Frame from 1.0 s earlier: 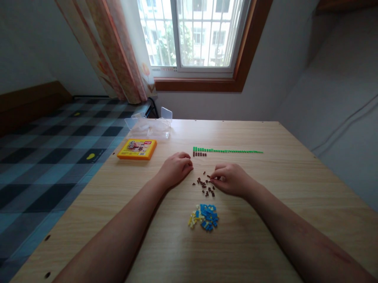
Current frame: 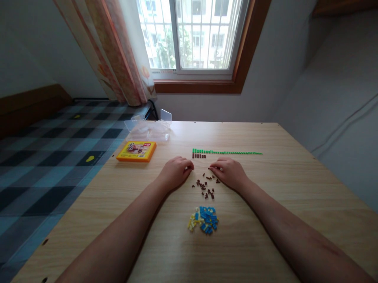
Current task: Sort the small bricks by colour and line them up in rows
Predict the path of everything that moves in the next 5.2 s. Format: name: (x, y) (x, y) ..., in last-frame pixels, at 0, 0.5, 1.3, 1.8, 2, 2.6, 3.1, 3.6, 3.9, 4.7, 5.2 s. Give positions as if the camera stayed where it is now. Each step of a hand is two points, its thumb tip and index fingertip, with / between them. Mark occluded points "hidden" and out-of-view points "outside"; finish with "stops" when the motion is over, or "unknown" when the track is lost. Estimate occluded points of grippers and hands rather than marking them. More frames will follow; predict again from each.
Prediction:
thin brown brick: (217, 182) (217, 182) (217, 182) (216, 181) (217, 179) (209, 171) (210, 170) (208, 172) (205, 173) (209, 171) (213, 168)
left hand: (190, 169)/(192, 171) (193, 168)/(194, 170) (189, 166)/(192, 166) (188, 164)/(191, 165) (189, 164)/(191, 165) (194, 177)/(185, 180) (201, 179)/(189, 181) (199, 174)/(191, 179) (202, 174)/(193, 179) (188, 158)/(180, 169) (189, 158)/(187, 168)
right hand: (213, 168)/(212, 170) (217, 171)/(208, 170) (223, 183)/(220, 185) (221, 182)/(219, 184) (222, 178)/(221, 181) (213, 172)/(213, 172) (212, 174)/(215, 175) (213, 175)/(207, 174) (210, 176)/(204, 175) (213, 172)/(209, 173) (218, 166)/(213, 167)

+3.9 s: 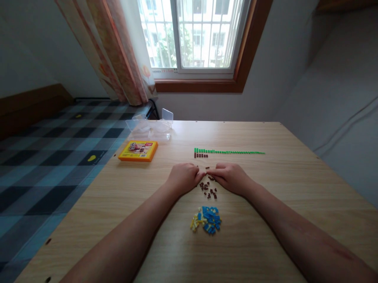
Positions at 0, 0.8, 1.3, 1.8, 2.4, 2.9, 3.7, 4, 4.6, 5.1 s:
thin brown brick: (207, 173) (212, 171) (215, 167) (214, 166) (209, 156) stops
left hand: (204, 173)/(195, 178) (190, 157)/(182, 168) (191, 157)/(188, 167) (188, 153)/(182, 164) (188, 153)/(182, 165) stops
right hand: (212, 176)/(206, 175) (215, 172)/(211, 172) (220, 166)/(215, 166) (215, 169)/(215, 170) (211, 158)/(208, 158) (211, 158)/(207, 158) (211, 157)/(208, 158) (210, 157)/(208, 159) (210, 167)/(206, 166) (211, 165)/(207, 164)

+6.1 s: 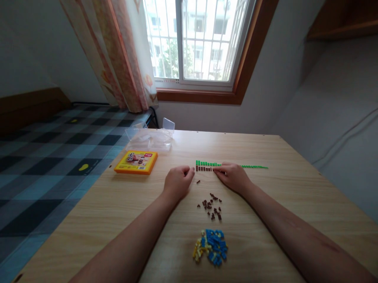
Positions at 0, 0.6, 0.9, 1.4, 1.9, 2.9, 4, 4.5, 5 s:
thin brown brick: (198, 182) (198, 182) (198, 182) (199, 181) (201, 184) (214, 170) stops
left hand: (193, 168)/(186, 181) (193, 169)/(187, 181) (193, 169)/(187, 181) (196, 179)/(193, 178) (198, 183)/(192, 184) (193, 178)/(189, 181) (204, 192)/(206, 193) (206, 198)/(202, 198) (202, 188)/(203, 189)
right hand: (216, 172)/(212, 171) (216, 171)/(212, 171) (217, 170)/(213, 171) (211, 184)/(206, 185) (207, 187)/(200, 186) (217, 171)/(214, 173) (219, 170)/(228, 179) (227, 179)/(231, 199) (226, 214)/(227, 218)

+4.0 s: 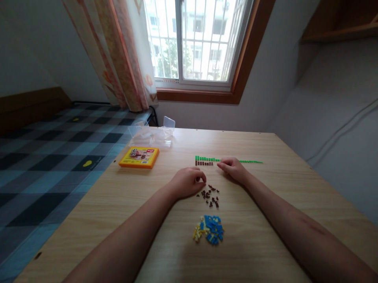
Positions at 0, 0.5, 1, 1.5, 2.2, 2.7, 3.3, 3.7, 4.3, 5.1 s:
small brown brick: hidden hidden hidden hidden (211, 190) (211, 191) (218, 179) (218, 179) (218, 179) (214, 179)
left hand: (203, 184)/(205, 184) (205, 188)/(201, 189) (201, 180)/(202, 181) (201, 179)/(202, 181) (202, 187)/(204, 188) (206, 196)/(208, 198) (206, 193)/(209, 195) (196, 177)/(197, 180) (200, 181)/(201, 180) (202, 180)/(204, 181)
right hand: (217, 164)/(225, 172) (224, 171)/(227, 190) (222, 202)/(223, 206) (229, 204)/(221, 207) (218, 194)/(213, 196) (213, 193)/(211, 195) (220, 178)/(219, 181) (221, 179)/(217, 178) (220, 180)/(220, 182) (222, 183)/(214, 184)

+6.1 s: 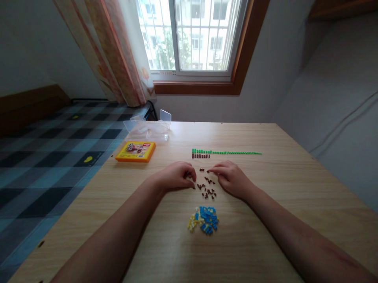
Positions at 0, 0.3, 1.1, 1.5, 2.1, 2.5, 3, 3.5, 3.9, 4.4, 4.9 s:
small brown brick: (208, 171) (208, 171) (217, 168) (217, 164) (215, 159) (214, 157) (210, 157) stops
small brown brick: (203, 170) (203, 170) (203, 170) (203, 170) (203, 170) (203, 170) (203, 170) (203, 170) (203, 170) (214, 163) (213, 157)
left hand: (192, 185)/(194, 183) (196, 187)/(193, 184) (197, 170)/(186, 174) (198, 171)/(187, 174) (198, 172)/(187, 175) (197, 172)/(186, 175) (197, 172)/(186, 175) (195, 171)/(190, 174) (193, 170)/(201, 169) (194, 169)/(195, 172) (197, 169)/(199, 172)
right hand: (220, 175)/(208, 173) (218, 175)/(207, 173) (218, 168)/(217, 170) (218, 164)/(217, 166) (217, 159)/(215, 160) (218, 159)/(214, 159) (214, 159)/(210, 158) (214, 158)/(211, 158) (209, 168)/(205, 169) (215, 164)/(215, 166) (215, 158)/(213, 159)

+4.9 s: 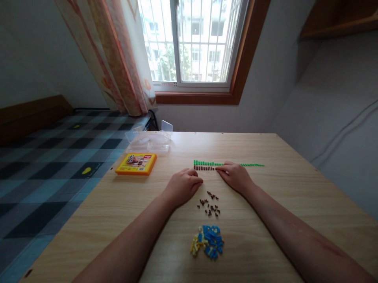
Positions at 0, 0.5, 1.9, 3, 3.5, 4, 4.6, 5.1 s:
small brown brick: (202, 182) (202, 181) (218, 169) stops
tiny brown brick: hidden hidden hidden (210, 193) (201, 185) stops
tiny brown brick: hidden hidden hidden (213, 193) (210, 194) (211, 185) stops
left hand: (200, 183)/(202, 185) (199, 181)/(202, 181) (196, 179)/(200, 179) (208, 193)/(209, 194) (198, 184)/(199, 186) (200, 187)/(202, 187) (199, 200)/(203, 202) (197, 194)/(200, 195)
right hand: (219, 170)/(216, 170) (219, 170)/(215, 170) (221, 170)/(217, 171) (214, 189)/(213, 193) (212, 192)/(211, 193) (212, 184)/(210, 188) stops

